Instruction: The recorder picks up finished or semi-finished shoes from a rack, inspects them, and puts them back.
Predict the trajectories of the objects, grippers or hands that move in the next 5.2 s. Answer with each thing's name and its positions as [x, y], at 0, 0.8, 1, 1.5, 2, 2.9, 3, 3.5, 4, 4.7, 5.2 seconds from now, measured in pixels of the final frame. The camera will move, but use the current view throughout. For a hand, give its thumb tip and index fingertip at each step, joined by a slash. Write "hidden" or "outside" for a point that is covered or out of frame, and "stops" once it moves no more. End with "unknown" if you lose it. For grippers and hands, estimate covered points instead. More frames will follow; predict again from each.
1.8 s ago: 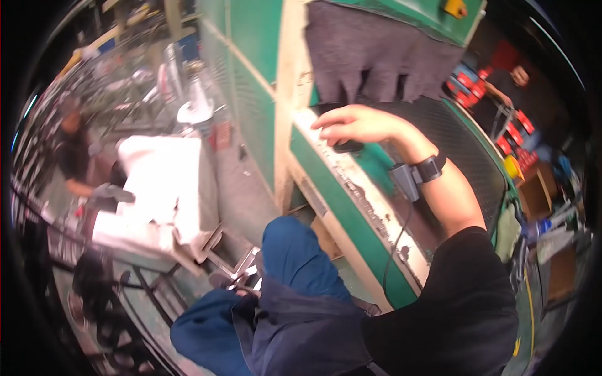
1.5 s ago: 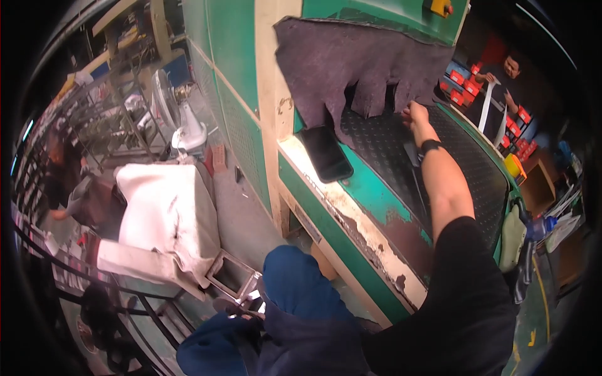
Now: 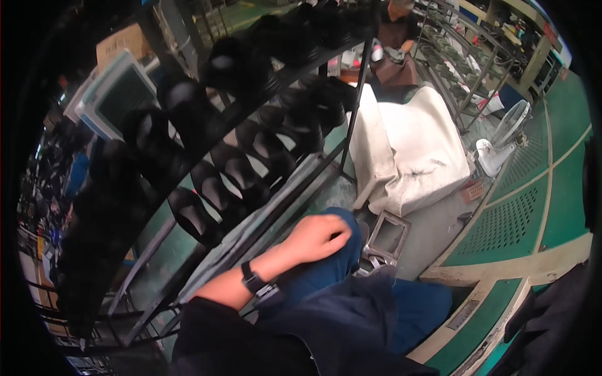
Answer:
black slip-on shoe: hidden [387, 306] [372, 299] [367, 288] [361, 291] [360, 287] [360, 287] [370, 287] [378, 297] [283, 246] [166, 265]
left hand: [347, 237]/[348, 234] [380, 302]/[383, 272] [373, 286]/[377, 281] [372, 263]/[365, 245] [383, 247]/[386, 251] [388, 245]/[392, 254] [386, 247]/[392, 257] [371, 262]/[377, 273] [362, 299]/[372, 274] [283, 300]/[258, 228] [193, 286]/[183, 280]
right hand: outside [446, 289]/[433, 276] [422, 282]/[413, 275] [409, 265]/[398, 262] [399, 269]/[389, 268] [393, 254]/[381, 253] [390, 255]/[380, 253] [421, 245]/[402, 244] [406, 260]/[395, 256] [366, 225]/[327, 228] [306, 262]/[295, 257]

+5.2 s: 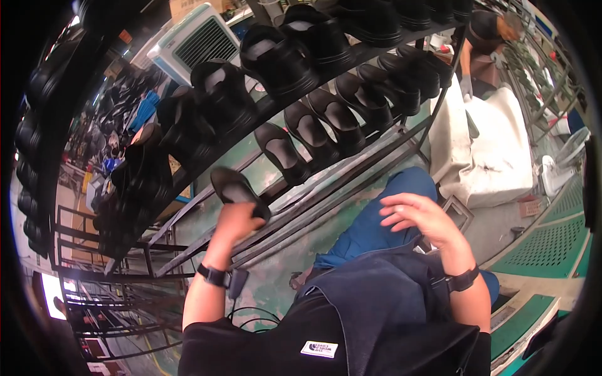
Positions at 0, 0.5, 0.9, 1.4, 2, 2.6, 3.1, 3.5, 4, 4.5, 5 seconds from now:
black slip-on shoe: [239, 195] [230, 190] [231, 185] stops
left hand: [261, 221]/[252, 214] [244, 202]/[234, 208] [326, 164]/[325, 146] [398, 103]/[400, 80] [397, 101]/[387, 92] [398, 103]/[390, 95] stops
right hand: [398, 208]/[386, 204] [477, 216]/[465, 209] [543, 270]/[533, 260] [503, 309]/[507, 298] [493, 319]/[498, 306] [494, 319]/[499, 305] [495, 318]/[499, 304] [495, 318]/[499, 304] stops

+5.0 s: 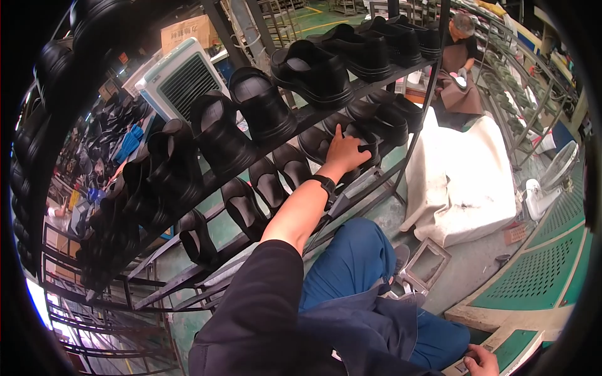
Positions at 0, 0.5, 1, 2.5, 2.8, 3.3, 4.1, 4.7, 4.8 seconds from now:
left hand: [367, 154]/[357, 146] [367, 153]/[358, 146] [368, 153]/[358, 146] [376, 155]/[375, 157] [433, 197]/[428, 189] [448, 237]/[446, 228] [404, 232]/[402, 225] [402, 240]/[403, 234] [401, 239]/[401, 232]
right hand: [468, 359]/[471, 346] [468, 359]/[471, 346] [468, 359]/[471, 346] [461, 355]/[465, 344] [471, 345]/[477, 329] unknown

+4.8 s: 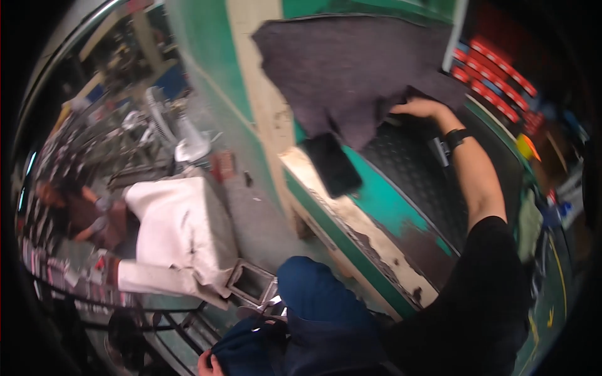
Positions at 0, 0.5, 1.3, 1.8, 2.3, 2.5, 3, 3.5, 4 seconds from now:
black slip-on shoe: [410, 122] [494, 116] [286, 337] [287, 341] [282, 337] [285, 335] [280, 342] [278, 359] [274, 351]
left hand: [213, 355]/[210, 352] [241, 346]/[237, 334] [285, 369]/[270, 333] [249, 341]/[249, 327] [235, 310]/[254, 297] [237, 313]/[253, 302] [230, 314]/[253, 302] [242, 329]/[249, 321] [239, 341]/[249, 329]
right hand: [390, 116]/[386, 97] [526, 89]/[481, 53] [285, 259]/[267, 271] [253, 292]/[255, 297] [244, 297]/[247, 302] [247, 294]/[250, 296] [240, 304]/[242, 310] [240, 334]/[242, 338] [234, 308]/[235, 324]

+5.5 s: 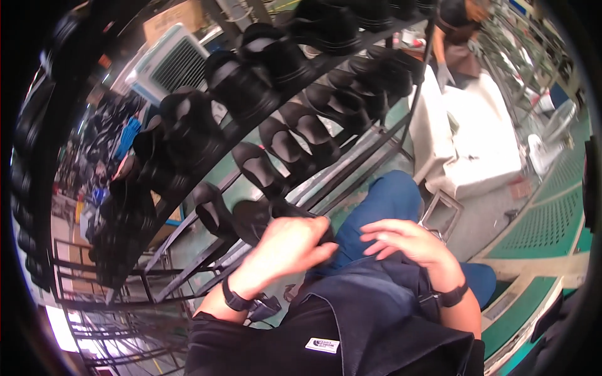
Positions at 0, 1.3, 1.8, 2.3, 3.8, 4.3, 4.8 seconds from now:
black slip-on shoe: [277, 222] [238, 184] stops
right hand: [378, 234]/[365, 229] [517, 284]/[508, 277] [500, 293]/[494, 283] [498, 294]/[494, 283] [489, 299]/[489, 289] stops

